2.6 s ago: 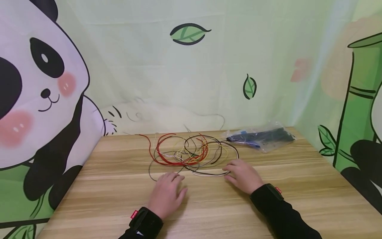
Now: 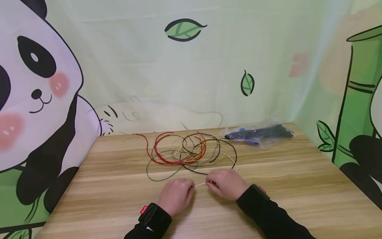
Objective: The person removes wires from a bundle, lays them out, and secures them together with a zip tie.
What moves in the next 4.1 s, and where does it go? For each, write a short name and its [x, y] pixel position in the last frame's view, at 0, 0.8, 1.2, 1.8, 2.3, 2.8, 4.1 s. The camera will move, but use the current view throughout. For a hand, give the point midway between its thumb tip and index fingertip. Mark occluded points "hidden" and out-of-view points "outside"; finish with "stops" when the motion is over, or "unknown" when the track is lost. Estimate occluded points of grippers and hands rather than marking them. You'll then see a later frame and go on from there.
white wire: [202, 184] [208, 179] [210, 180] [211, 176] [213, 169] [218, 165] [221, 177]
left hand: [192, 182] [186, 190] [184, 191] [173, 185] [168, 183] [169, 183] [168, 190]
right hand: [203, 178] [214, 169] [219, 167] [223, 166] [236, 158] [248, 151] [264, 162]

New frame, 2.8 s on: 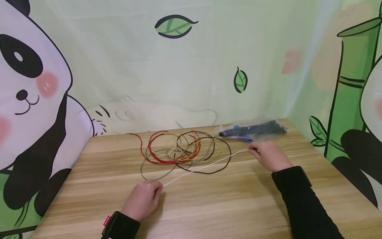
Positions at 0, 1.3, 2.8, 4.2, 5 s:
white wire: [212, 163] [215, 175] [216, 172] [226, 171] [226, 171]
black wire: [209, 173] [209, 173] [209, 173] [188, 173] [183, 168]
left hand: [163, 183] [162, 190] [162, 183] [183, 174] [180, 175]
right hand: [242, 148] [258, 159] [263, 151] [198, 165] [197, 162]

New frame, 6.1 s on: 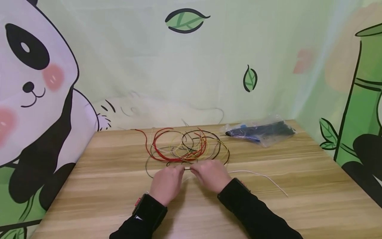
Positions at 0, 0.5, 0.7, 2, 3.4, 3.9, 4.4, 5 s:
black wire: [187, 169] [192, 167] [194, 166] [196, 160] [198, 156] [193, 153] [193, 150] [195, 147]
left hand: [182, 168] [179, 171] [178, 172] [166, 166] [160, 161] [150, 157] [148, 152] [147, 150]
right hand: [189, 166] [197, 164] [199, 161] [214, 155] [226, 148] [224, 149] [227, 148] [233, 145]

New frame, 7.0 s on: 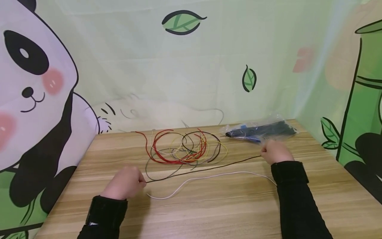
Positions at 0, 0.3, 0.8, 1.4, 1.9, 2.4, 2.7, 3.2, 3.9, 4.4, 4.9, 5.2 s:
white wire: [217, 175] [217, 175] [217, 175] [217, 175] [217, 175] [217, 179] [216, 176] [198, 171] stops
black wire: [204, 169] [204, 175] [205, 178] [206, 187] stops
yellow wire: [227, 154] [227, 154] [227, 154] [227, 154] [227, 154] [227, 154] [227, 154] [227, 154] [227, 154] [227, 154] [219, 159] [216, 159]
left hand: [147, 180] [149, 183] [148, 185] [155, 178] [183, 208] [179, 205] [177, 189] [160, 185] [152, 171] [174, 169] [179, 176] [180, 176]
right hand: [256, 152] [255, 157] [251, 162] [248, 160] [243, 144] [258, 134] [255, 135] [248, 141] [242, 145] [225, 152] [220, 157] [217, 158]

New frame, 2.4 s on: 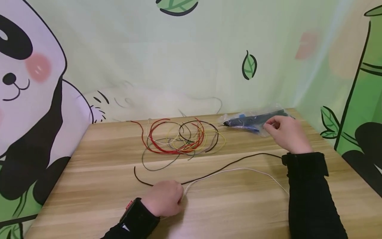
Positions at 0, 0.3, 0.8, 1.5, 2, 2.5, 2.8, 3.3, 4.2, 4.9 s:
white wire: [216, 173] [214, 169] [196, 163] stops
yellow wire: [225, 143] [225, 143] [225, 143] [225, 143] [225, 143] [217, 150] [214, 150] [188, 159] [188, 154] [192, 144]
left hand: [177, 196] [174, 181] [157, 176] [148, 163] [171, 161] [177, 168] [177, 168] [179, 161] [169, 158] [146, 150]
right hand: [257, 125] [255, 126] [247, 132] [241, 136] [223, 143] [218, 148] [215, 149] [190, 160] [205, 153] [230, 137]

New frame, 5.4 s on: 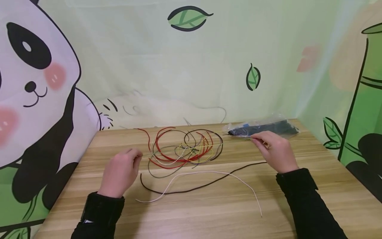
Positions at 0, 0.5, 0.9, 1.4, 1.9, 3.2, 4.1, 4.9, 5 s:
yellow wire: [200, 147] [202, 161] [201, 179] [203, 183] [202, 183] [195, 186] [194, 184] [202, 164] [203, 164]
left hand: [143, 155] [139, 170] [142, 185] [136, 181] [133, 185] [145, 183] [147, 185] stops
right hand: [245, 139] [252, 146] [254, 165] [260, 168] [256, 169] [234, 163] [230, 160] [250, 151] [252, 151]

